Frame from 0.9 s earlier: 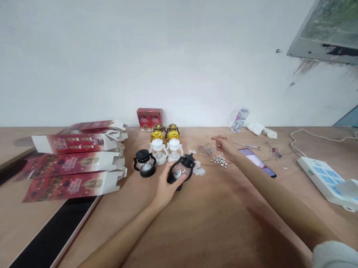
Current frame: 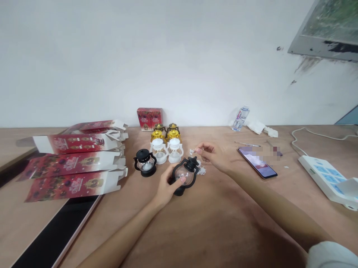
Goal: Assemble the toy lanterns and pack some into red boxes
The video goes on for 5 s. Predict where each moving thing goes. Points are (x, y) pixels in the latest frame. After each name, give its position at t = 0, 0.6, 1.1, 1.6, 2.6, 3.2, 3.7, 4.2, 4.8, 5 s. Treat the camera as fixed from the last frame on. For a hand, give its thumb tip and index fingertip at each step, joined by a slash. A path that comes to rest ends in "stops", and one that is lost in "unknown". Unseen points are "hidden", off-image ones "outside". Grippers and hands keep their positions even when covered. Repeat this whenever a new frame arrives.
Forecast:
black toy lantern: (184, 175) (186, 176) (188, 179) (188, 179) (192, 176) (225, 177) stops
red cardboard lantern box: (77, 185) (77, 185) (77, 185) (77, 185) (77, 185) (77, 185) (84, 180) (169, 192) (170, 189) (170, 189)
thin metal wire handle: (196, 152) (194, 156) (193, 160) (194, 159) hidden hidden hidden hidden hidden hidden
left hand: (186, 176)/(184, 166) (188, 179)/(186, 168) (190, 183)/(189, 173) (190, 182)/(188, 171) (191, 184)/(187, 166) (107, 194)/(120, 176) (95, 179)/(107, 170) (167, 214)/(172, 200) (180, 202)/(186, 202) (188, 207)/(185, 190)
right hand: (195, 149)/(197, 153) (194, 152)/(195, 156) (193, 159)/(193, 161) (193, 157)/(193, 161) (194, 187)/(199, 157) (221, 177)/(222, 162) (202, 228)/(199, 233) (197, 222)/(195, 207) (194, 200)/(194, 205) (196, 197)/(190, 200)

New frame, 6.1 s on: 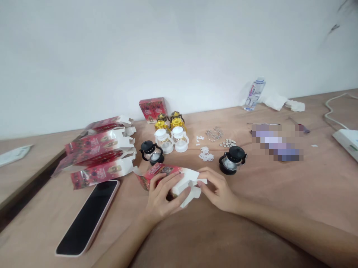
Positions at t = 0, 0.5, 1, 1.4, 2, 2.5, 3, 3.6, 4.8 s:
red cardboard lantern box: (169, 181) (168, 181) (168, 181) (170, 178) (173, 181) (178, 187) (186, 166) (184, 186) hidden
left hand: (187, 192)/(189, 189) (186, 193)/(188, 186) (185, 191)/(186, 188) (190, 195)/(190, 186) (182, 190)/(183, 182) (189, 204)/(187, 194) (185, 194)/(179, 173) (184, 199)/(179, 179) unknown
right hand: (200, 182)/(195, 184) (205, 184)/(198, 184) (197, 194)/(192, 188) (195, 188)/(198, 182) (193, 193)/(194, 182) (194, 210)/(188, 175) (197, 196)/(192, 190) (195, 208)/(191, 206) (220, 180)/(222, 174)

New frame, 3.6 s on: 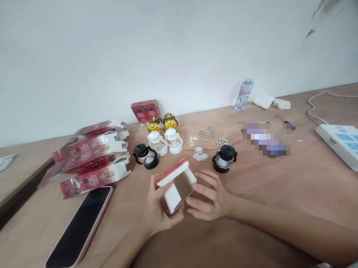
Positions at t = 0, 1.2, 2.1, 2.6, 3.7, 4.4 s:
black toy lantern: (224, 159) (224, 159) (178, 176) (182, 176) hidden hidden
red cardboard lantern box: (177, 188) hidden hidden (183, 189) (188, 188) (191, 179)
right hand: (190, 208)/(186, 207) (214, 179)/(214, 173) (177, 181)/(182, 136) (185, 181)/(176, 170) (184, 203)/(157, 177) (200, 180)/(177, 154)

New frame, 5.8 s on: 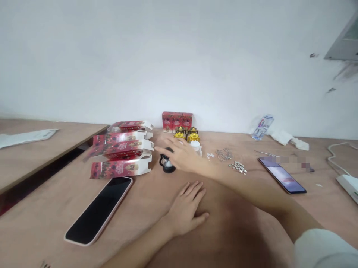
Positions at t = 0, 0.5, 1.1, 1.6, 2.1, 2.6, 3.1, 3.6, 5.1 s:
black toy lantern: (168, 161) (185, 174) (189, 189) (200, 173) (201, 175) (201, 176) (204, 179) stops
left hand: (209, 217)/(208, 192) (190, 186)/(194, 177) (193, 186)/(194, 179) (202, 173)/(203, 166) (202, 176)/(204, 169) stops
right hand: (173, 156)/(161, 147) (192, 184)/(198, 178) (240, 164)/(236, 161) (231, 163)/(228, 163) (229, 164)/(225, 165) (228, 164)/(226, 167) (213, 184)/(208, 184) (227, 174)/(223, 174) (230, 163)/(228, 165)

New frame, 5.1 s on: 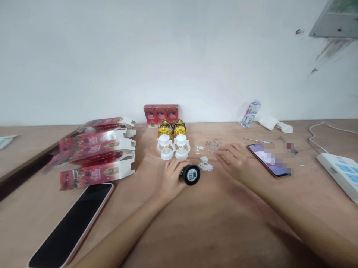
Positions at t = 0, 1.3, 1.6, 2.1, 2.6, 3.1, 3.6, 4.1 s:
right hand: (216, 156)/(215, 158) (196, 177)/(194, 179) (192, 174)/(197, 175) (207, 169)/(202, 164) (206, 157)/(204, 159) (196, 170)/(195, 166) (196, 172)/(192, 171) (195, 172)/(195, 172)

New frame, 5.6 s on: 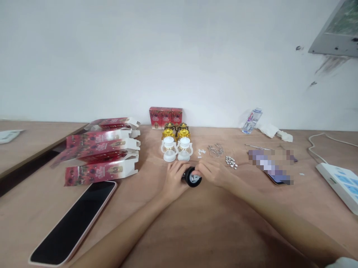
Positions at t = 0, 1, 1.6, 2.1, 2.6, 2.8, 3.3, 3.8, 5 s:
right hand: (194, 172)/(199, 176) (193, 179)/(196, 179) (192, 177)/(191, 170) (196, 181)/(194, 172) (200, 173)/(197, 166) (213, 150)/(211, 152) (200, 156)/(201, 158) (199, 156)/(200, 158) (194, 180)/(192, 181)

